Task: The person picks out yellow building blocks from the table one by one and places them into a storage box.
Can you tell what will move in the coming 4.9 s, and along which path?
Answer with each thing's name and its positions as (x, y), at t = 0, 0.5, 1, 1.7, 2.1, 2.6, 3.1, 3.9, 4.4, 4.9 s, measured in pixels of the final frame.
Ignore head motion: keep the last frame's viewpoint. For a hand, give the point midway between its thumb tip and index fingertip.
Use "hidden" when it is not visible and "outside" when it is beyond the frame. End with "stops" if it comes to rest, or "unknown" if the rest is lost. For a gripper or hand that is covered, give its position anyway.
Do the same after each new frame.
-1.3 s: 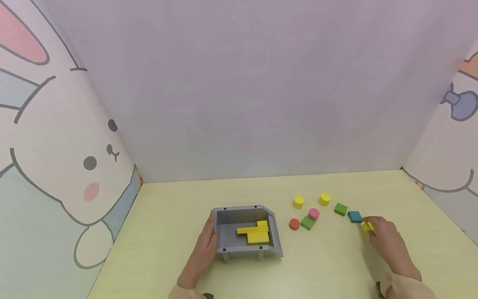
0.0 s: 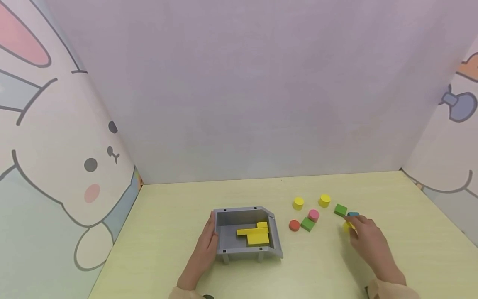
yellow cylinder block: (349, 227) (333, 225) (317, 224) (295, 224) (284, 224) (268, 228) (255, 234) (244, 238) stops
right hand: (350, 222) (336, 221) (320, 221) (300, 220) (288, 221) (274, 226) (259, 231) (247, 236) (246, 238) (244, 239)

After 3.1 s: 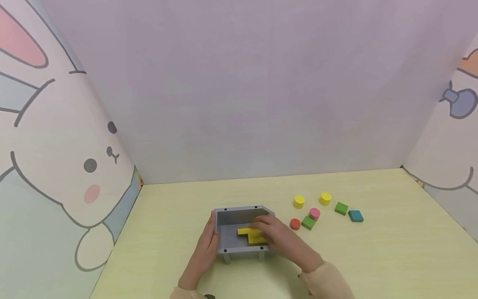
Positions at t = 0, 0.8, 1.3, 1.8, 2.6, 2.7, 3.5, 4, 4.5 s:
yellow cylinder block: (255, 233) (244, 237) stops
right hand: (260, 231) (248, 236) (247, 237) (245, 239) (246, 234) (247, 232) (266, 220) (280, 213) (288, 210)

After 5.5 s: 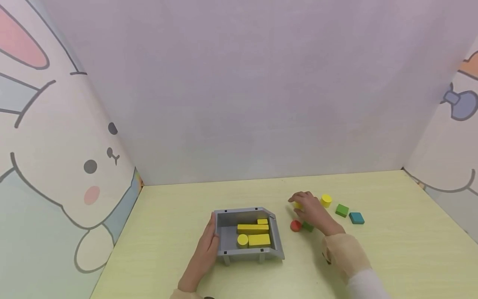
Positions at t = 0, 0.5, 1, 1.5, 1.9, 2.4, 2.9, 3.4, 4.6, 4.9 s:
yellow cylinder block: (298, 204) (298, 204) (299, 204) (298, 204) (296, 206) (292, 208) (286, 214) (278, 222) (264, 241) (264, 242)
right hand: (296, 206) (298, 204) (299, 204) (299, 204) (298, 205) (295, 208) (288, 213) (281, 220) (267, 242) (267, 244)

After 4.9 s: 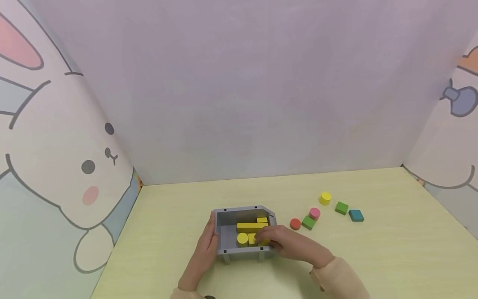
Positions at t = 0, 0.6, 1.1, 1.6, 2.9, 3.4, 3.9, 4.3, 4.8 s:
right hand: (267, 242) (265, 239) (265, 237) (270, 231) (299, 210) (310, 205) (321, 200) (324, 198) (326, 198)

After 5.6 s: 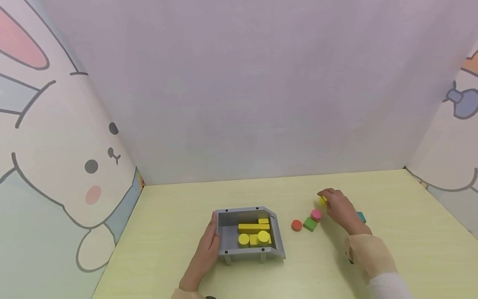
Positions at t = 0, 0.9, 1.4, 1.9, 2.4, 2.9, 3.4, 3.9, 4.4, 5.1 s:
yellow cylinder block: (323, 201) (303, 206) (289, 211) (270, 218) (254, 228) (244, 236) (242, 242) stops
right hand: (326, 198) (307, 204) (294, 210) (276, 214) (259, 225) (249, 235) (246, 240) (245, 242) stops

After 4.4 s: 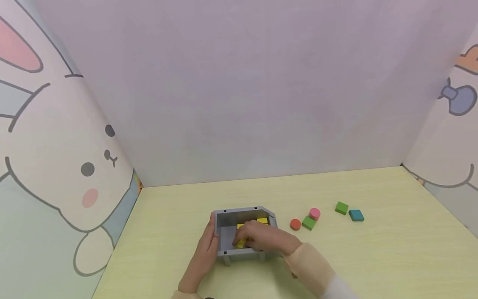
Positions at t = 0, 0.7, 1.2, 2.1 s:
right hand: (243, 243) (244, 244) (246, 237) (266, 250)

